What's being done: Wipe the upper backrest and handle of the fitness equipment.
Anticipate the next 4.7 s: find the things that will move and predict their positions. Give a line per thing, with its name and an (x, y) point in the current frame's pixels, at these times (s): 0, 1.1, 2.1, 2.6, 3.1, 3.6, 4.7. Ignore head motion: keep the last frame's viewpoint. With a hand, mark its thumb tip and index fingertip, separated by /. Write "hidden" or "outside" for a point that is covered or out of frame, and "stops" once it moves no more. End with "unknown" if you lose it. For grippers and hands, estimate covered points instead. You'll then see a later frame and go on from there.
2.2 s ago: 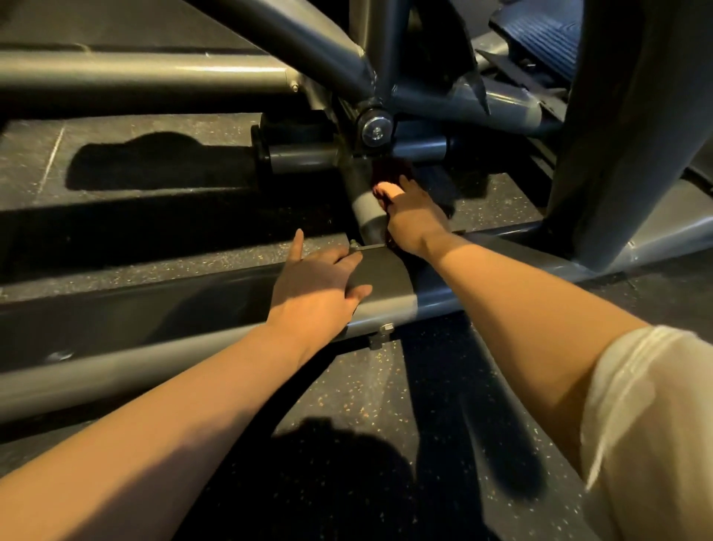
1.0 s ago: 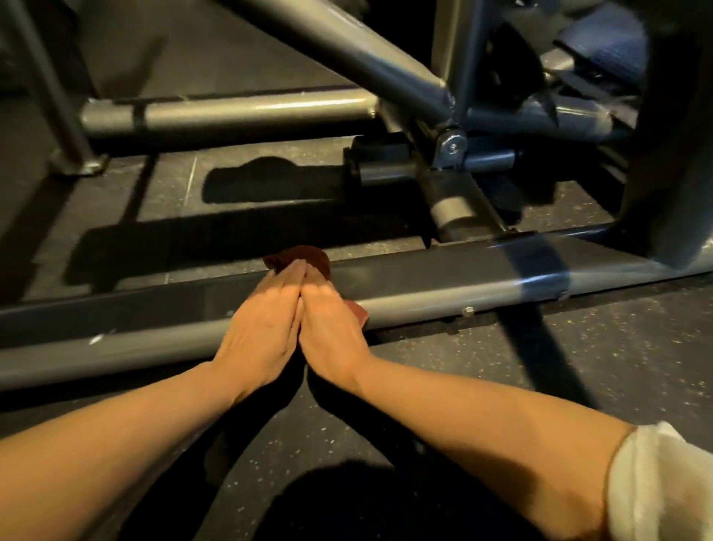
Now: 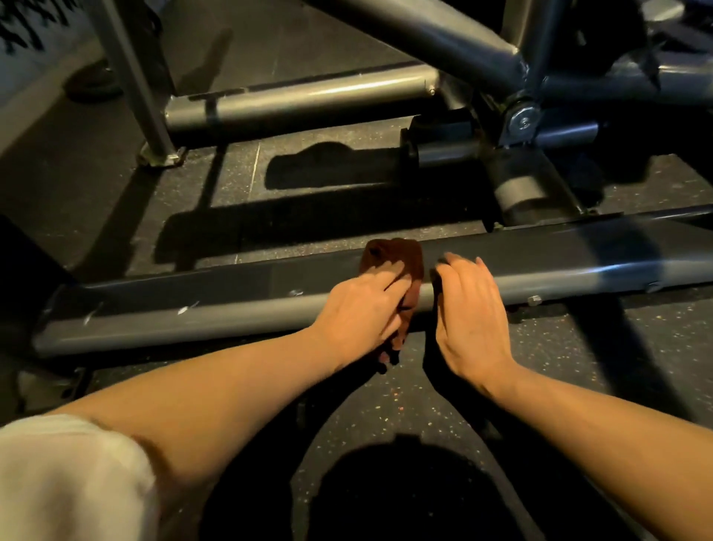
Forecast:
reddish-brown cleaning cloth: (396, 277) (314, 282) (144, 317) (146, 311) (130, 314) (59, 318) (75, 321)
left hand: (383, 333)/(397, 292) (322, 317)/(322, 287) (157, 333)/(154, 308) (151, 314)/(152, 305) (148, 319)/(141, 307) (83, 322)/(73, 304) (89, 317)/(86, 293)
right hand: (443, 302)/(436, 277) (339, 309)/(343, 290) (256, 336)/(245, 298) (242, 343)/(234, 301) (241, 341)/(228, 301) (179, 310)/(168, 282) (179, 313)/(175, 286)

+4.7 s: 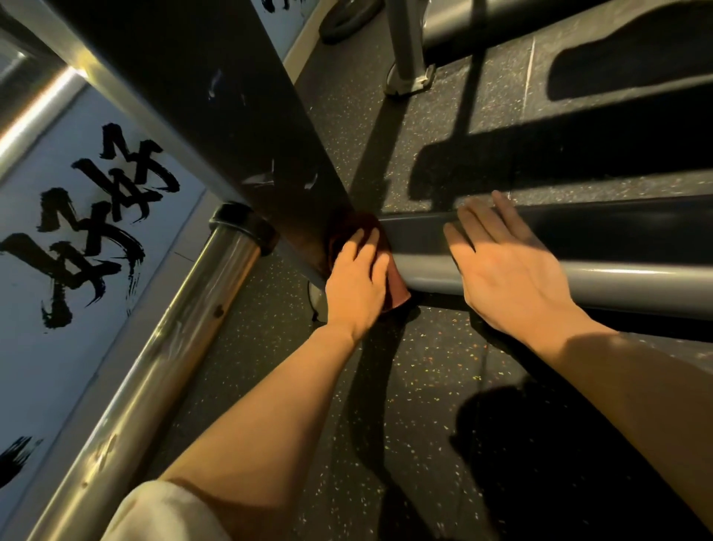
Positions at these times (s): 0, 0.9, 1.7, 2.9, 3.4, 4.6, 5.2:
reddish-brown cleaning cloth: (370, 254) (367, 219) (276, 165) (303, 201) (283, 170) (303, 152) (323, 204)
left hand: (382, 253)/(377, 227) (370, 201)/(357, 163) (234, 252)/(242, 200) (242, 257)/(231, 179) (272, 273)/(231, 167) (266, 269)/(262, 205) (273, 279)/(274, 213)
right hand: (476, 261)/(466, 227) (364, 211)/(358, 161) (279, 184)/(264, 146) (297, 206)/(278, 172) (274, 175)/(271, 149) (285, 184)/(279, 159) (315, 227)/(309, 199)

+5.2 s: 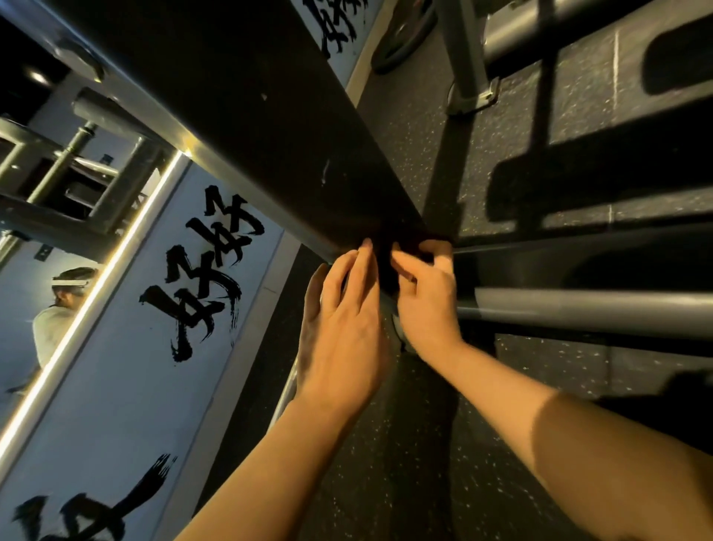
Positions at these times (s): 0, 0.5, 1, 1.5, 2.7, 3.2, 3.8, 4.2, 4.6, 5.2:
reddish-brown cleaning cloth: (412, 248) (414, 229) (415, 211) (362, 202) (362, 175) (246, 68) (287, 100) outside (229, 83) hidden
left hand: (378, 329)/(374, 267) (378, 322)/(374, 269) (376, 323)/(372, 269) (338, 241)/(300, 185) (346, 286)/(287, 180) (327, 228)/(226, 144) (298, 213)/(210, 133) (213, 136)/(55, 36) (214, 146)/(76, 27) unknown
right hand: (407, 271)/(398, 245) (398, 243)/(397, 218) (398, 208)/(423, 196) (367, 207)/(352, 175) (360, 198)/(337, 166) (271, 151)/(231, 98) (285, 149)/(252, 91) (189, 107)/outside (243, 129)/(182, 28) unknown

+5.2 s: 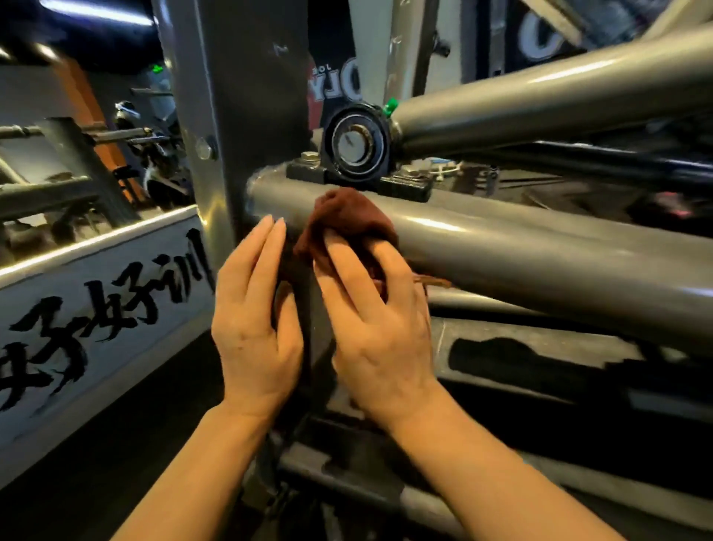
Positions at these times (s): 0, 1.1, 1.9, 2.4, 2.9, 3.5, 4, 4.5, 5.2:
reddish-brown cleaning cloth: (348, 229) (172, 190) (199, 373) (234, 421) (294, 103) (287, 49) (307, 74) (299, 65) outside
left hand: (277, 286)/(268, 224) (199, 205)/(139, 164) (204, 384)/(190, 365) (226, 391)/(233, 382) (250, 122)/(266, 85) (239, 77)/(243, 27) (267, 105)/(261, 50) (279, 139)/(252, 6) outside
right hand: (339, 284)/(322, 262) (253, 278)/(249, 235) (279, 408)/(260, 340) (250, 418)/(240, 366) (288, 144)/(295, 69) (285, 58)/(270, 24) (301, 76)/(305, 39) (289, 83)/(297, 40) outside

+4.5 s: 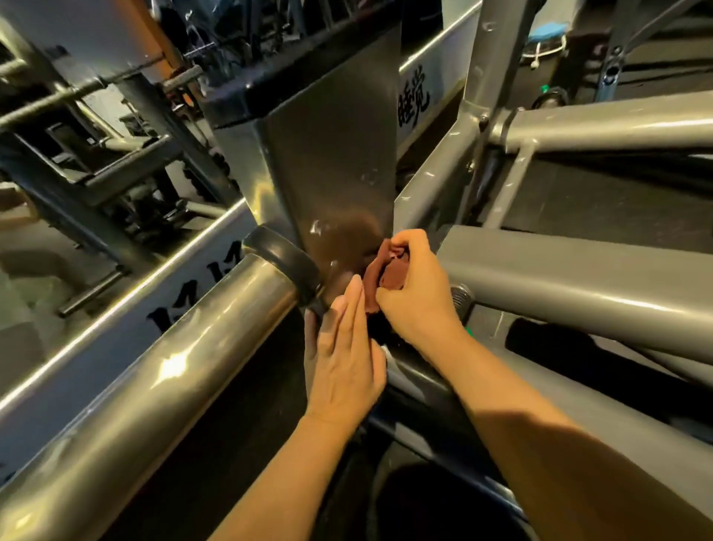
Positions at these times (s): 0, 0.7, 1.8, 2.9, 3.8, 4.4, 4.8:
reddish-brown cleaning cloth: (387, 273) (363, 127) (366, 235) (370, 199) (364, 259) (351, 217) (358, 247)
left hand: (373, 339)/(353, 274) (243, 201)/outside (328, 242)/(288, 68) (313, 288)/(300, 92) (254, 422)/(274, 288) (273, 417)/(277, 286) (280, 417)/(286, 280)
right hand: (378, 288)/(384, 249) (342, 165)/(371, 81) (364, 238)/(374, 198) (356, 233)/(379, 166) (349, 268)/(367, 241) (335, 238)/(351, 214) (345, 271)/(348, 251)

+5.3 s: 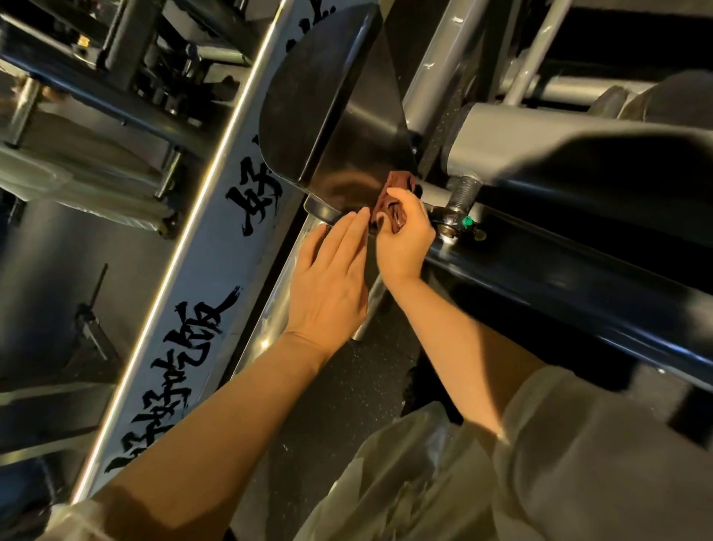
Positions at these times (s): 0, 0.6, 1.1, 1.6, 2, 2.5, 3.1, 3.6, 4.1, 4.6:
reddish-brown cleaning cloth: (394, 201) (398, 197) (351, 263) (250, 349) (295, 263) (293, 267) (285, 285) (249, 366) (283, 292) (248, 336)
left hand: (358, 280)/(358, 223) (356, 290)/(354, 230) (280, 327)/(261, 288) (245, 379)/(231, 363) (247, 381)/(236, 345) (250, 408)/(226, 376) (240, 433)/(206, 400) (231, 445)/(188, 406) (258, 387)/(218, 344) (223, 359)/(226, 334)
right hand: (386, 219)/(387, 194) (389, 203)/(400, 177) (338, 243)/(348, 246) (255, 361)/(242, 330) (311, 281)/(284, 238) (306, 276)/(278, 238) (296, 295)/(270, 255) (265, 374)/(231, 341) (300, 304)/(269, 271) (250, 356)/(227, 308)

